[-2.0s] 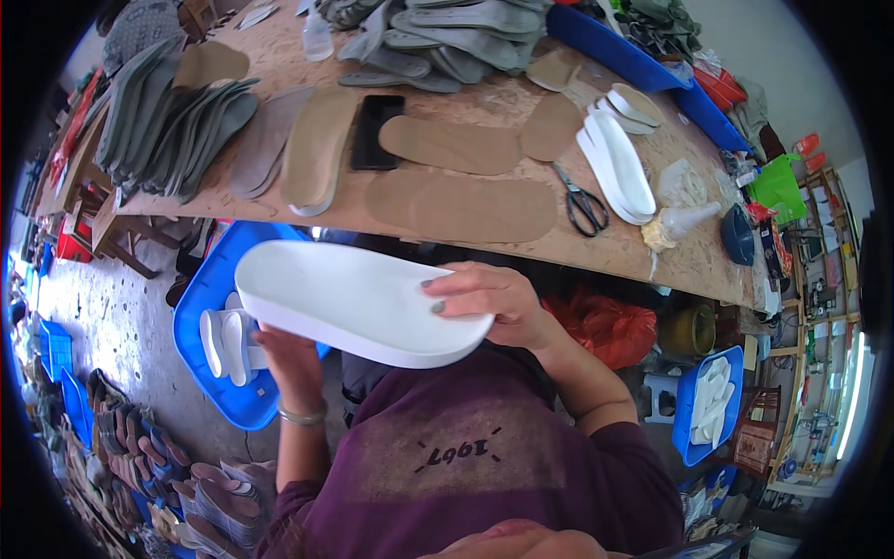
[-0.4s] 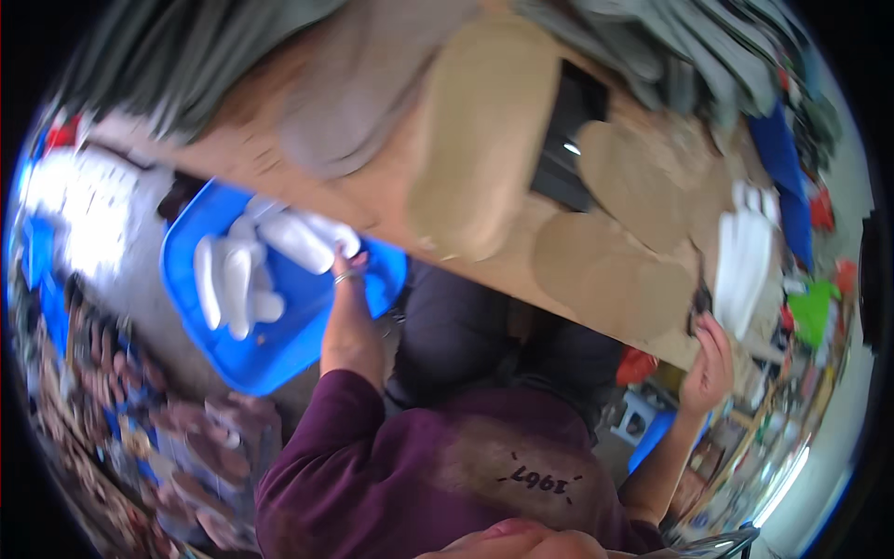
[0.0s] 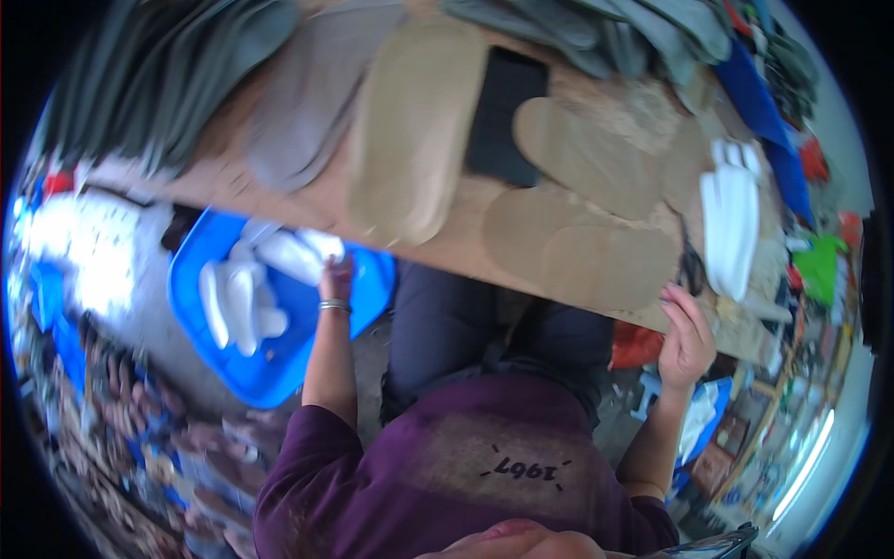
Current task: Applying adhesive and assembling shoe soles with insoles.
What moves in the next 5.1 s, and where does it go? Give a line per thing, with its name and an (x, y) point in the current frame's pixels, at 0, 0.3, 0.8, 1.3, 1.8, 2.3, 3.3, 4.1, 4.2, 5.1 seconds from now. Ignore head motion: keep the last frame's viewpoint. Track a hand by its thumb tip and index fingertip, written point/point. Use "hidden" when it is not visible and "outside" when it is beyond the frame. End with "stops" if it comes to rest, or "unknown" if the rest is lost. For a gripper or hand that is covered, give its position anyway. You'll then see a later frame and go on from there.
white shoe sole: (320, 245) (329, 322) (542, 401) (753, 237) stops
white shoe sole: (289, 257) (289, 257) (289, 257) (289, 257) (289, 257) hidden hidden (317, 261) (324, 267) (518, 409)
left hand: (331, 257)/(339, 254) (317, 378)/(316, 355) (437, 358)/(474, 365) (574, 335)/(590, 309) (319, 302)/(311, 303) (326, 266)/(297, 277) (342, 252)/(327, 245) (362, 255)/(327, 264) (361, 251)/(338, 257) (363, 463)/(398, 388)
right hand: (675, 314)/(668, 302) (571, 343)/(562, 336) (627, 407)/(632, 398) (740, 319)/(750, 312) (756, 308)/(765, 284) (649, 315)/(640, 304) (544, 339)/(536, 339) (532, 352)/(526, 347) (536, 359)/(530, 350) (658, 444)/(666, 328)

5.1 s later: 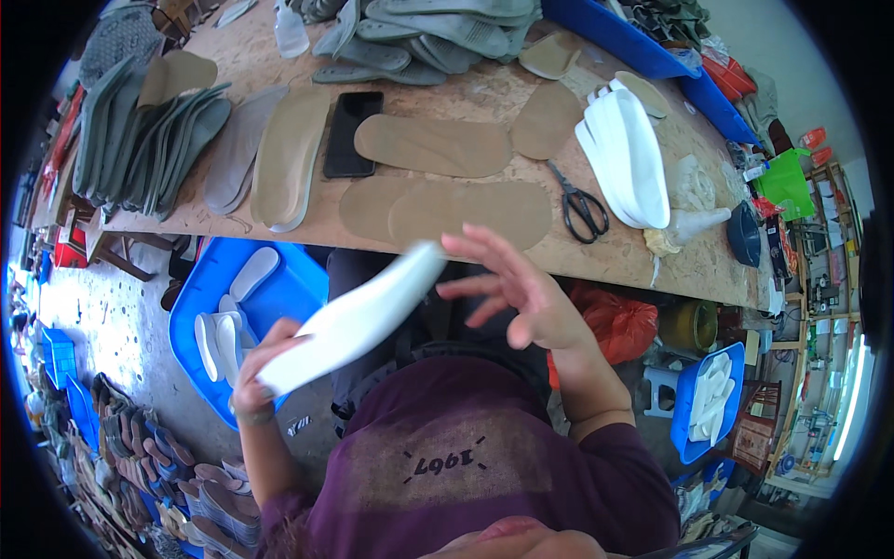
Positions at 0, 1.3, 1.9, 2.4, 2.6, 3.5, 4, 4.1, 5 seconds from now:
white shoe sole: (352, 320) (659, 148) stops
white shoe sole: (254, 274) (254, 274) (254, 274) (239, 298) (232, 309) (418, 330) (508, 218) (499, 221) (492, 219)
left hand: (265, 394)/(299, 342) (340, 320)/(337, 299) (276, 290)/(277, 292) (310, 262)/(311, 259) (277, 292)/(277, 288) (459, 262)/(473, 237) (391, 242)/(391, 221) stops
right hand: (504, 338)/(479, 228) (688, 211)/(705, 203) (530, 180)/(519, 163) (491, 192)/(481, 183) (460, 214)/(456, 202) (529, 264)/(514, 219) (589, 221)/(586, 198) (580, 221)/(578, 200) (570, 221)/(569, 200)

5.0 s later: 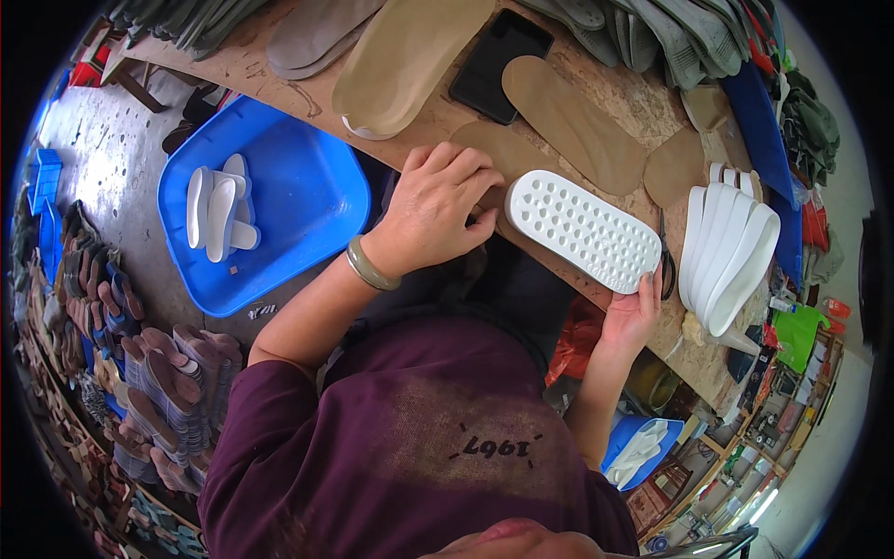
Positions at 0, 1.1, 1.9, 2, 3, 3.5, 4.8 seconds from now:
white shoe sole: (584, 231) (627, 247) (652, 263) (652, 262) (652, 261) (656, 278) (637, 334)
tan fabric insole: (508, 189) hidden hidden hidden hidden hidden (581, 268)
left hand: (483, 211)/(497, 183) (565, 261)/(619, 219) (555, 246)/(603, 226) (555, 246)/(600, 225) (554, 244)/(598, 225) (563, 255)/(620, 252) (556, 228)/(585, 242)
right hand: (647, 275)/(654, 251) (636, 262)/(642, 241) (631, 269)/(642, 256) (630, 269)/(642, 255) (628, 275)/(644, 256) (639, 280)/(657, 263) (669, 291)/(695, 251)

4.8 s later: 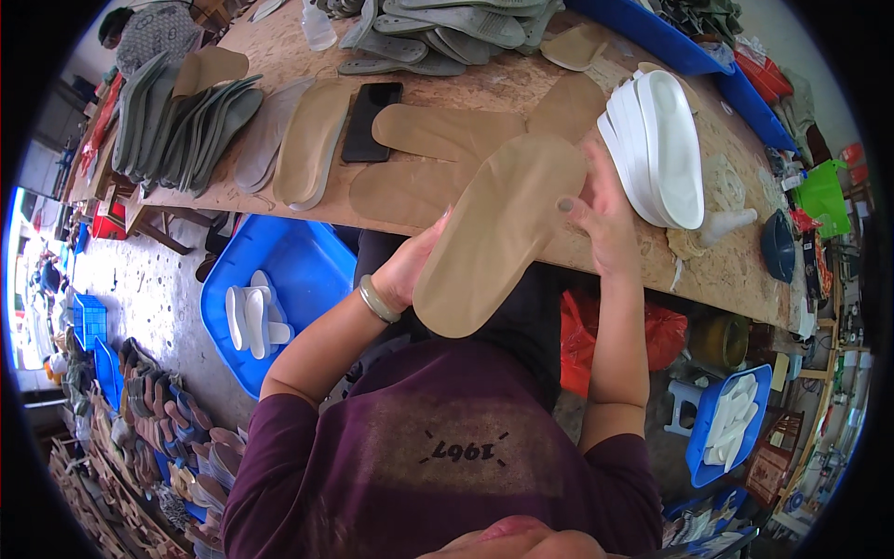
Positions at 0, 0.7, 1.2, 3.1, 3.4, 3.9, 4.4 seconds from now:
white shoe sole: (496, 235) (475, 243) (468, 252) (463, 289) (463, 287) (457, 292) (445, 285)
tan fabric insole: (499, 233) (478, 249) (471, 256) (463, 294) (463, 291) (457, 297) (445, 289)
left hand: (443, 208)/(485, 210) (472, 211)/(463, 189) (463, 206)/(462, 191) (486, 255)/(488, 233) (478, 245)/(481, 225) (476, 243)/(477, 230) (468, 238)/(469, 226)
right hand: (560, 198)/(582, 154) (503, 217)/(532, 185) (512, 206)/(524, 182) (509, 240)/(506, 237) (521, 207)/(518, 196) (506, 231)/(510, 225) (503, 229)/(500, 212)

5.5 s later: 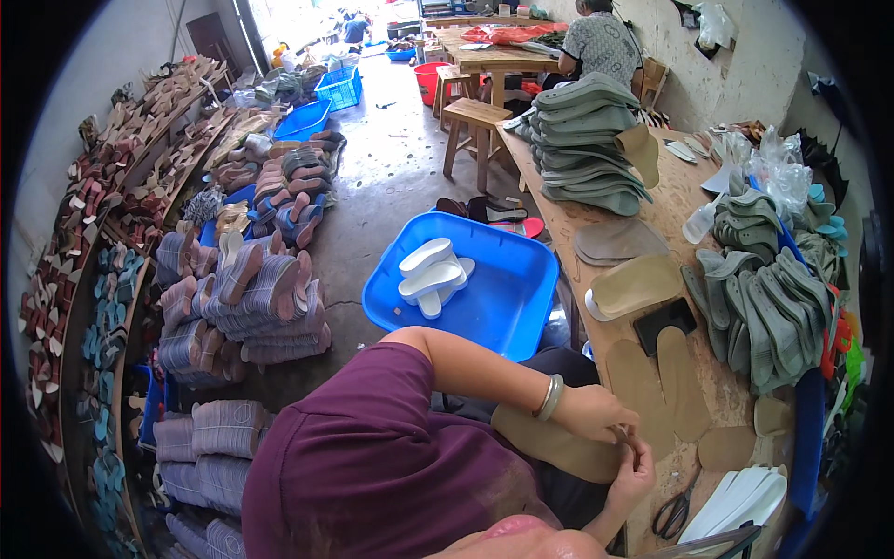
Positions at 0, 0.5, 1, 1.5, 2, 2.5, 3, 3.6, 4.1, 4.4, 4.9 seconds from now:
white shoe sole: (562, 437) (559, 442) (565, 447) (607, 432) (613, 452) (618, 461) (615, 463) (615, 465) (614, 463) (616, 459) (625, 464)
tan fabric insole: (562, 440) (559, 445) (565, 449) (606, 434) (611, 453) (616, 462) (613, 464) (614, 466) (612, 464) (614, 460) (623, 465)
left hand: (612, 439)/(627, 429) (611, 444)/(623, 440) (620, 448)/(626, 443) (653, 411)/(659, 405) (660, 430)/(663, 420) (649, 435)/(665, 427) (655, 432)/(664, 422) (666, 428)/(663, 426) (667, 422)/(659, 418) (672, 414)/(665, 409) (675, 434)/(670, 420)
right hand: (625, 447)/(629, 444) (626, 460)/(625, 457) (636, 455)/(655, 440) (652, 430)/(675, 418) (661, 448)/(675, 442) (663, 453)/(671, 454) (668, 452)/(675, 449) (666, 441)/(665, 434) (667, 442)/(666, 434) (644, 450)/(647, 443) (636, 465)/(649, 455)

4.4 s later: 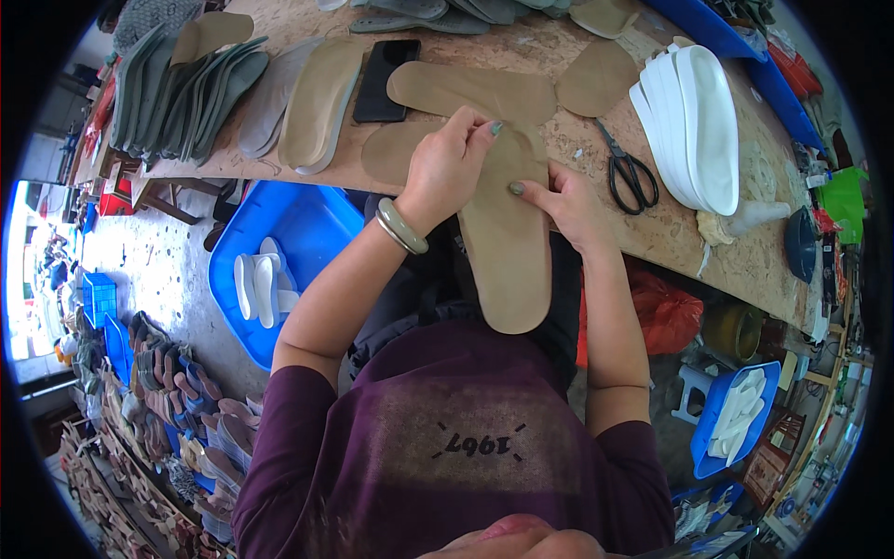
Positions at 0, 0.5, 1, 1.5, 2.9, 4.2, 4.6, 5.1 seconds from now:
white shoe sole: (504, 224) (519, 215) (524, 173) (516, 146) (548, 109) (513, 228) (513, 237) (509, 245)
tan fabric insole: (504, 226) (519, 218) (524, 173) (516, 146) (548, 109) (512, 243) (511, 249) (509, 256)
left hand: (491, 130)/(482, 134) (521, 140)/(503, 133) (513, 188)/(502, 170) (502, 157)/(494, 140) (511, 171)/(497, 152) (524, 207)/(532, 163) (518, 206)/(521, 162) (524, 202)/(530, 172)
right hand: (516, 185)/(515, 173) (531, 202)/(532, 177) (532, 174)/(538, 157) (508, 191)/(519, 162) (519, 190)/(530, 160) (551, 187)/(564, 179) (555, 183)/(564, 181) (544, 190)/(555, 181)

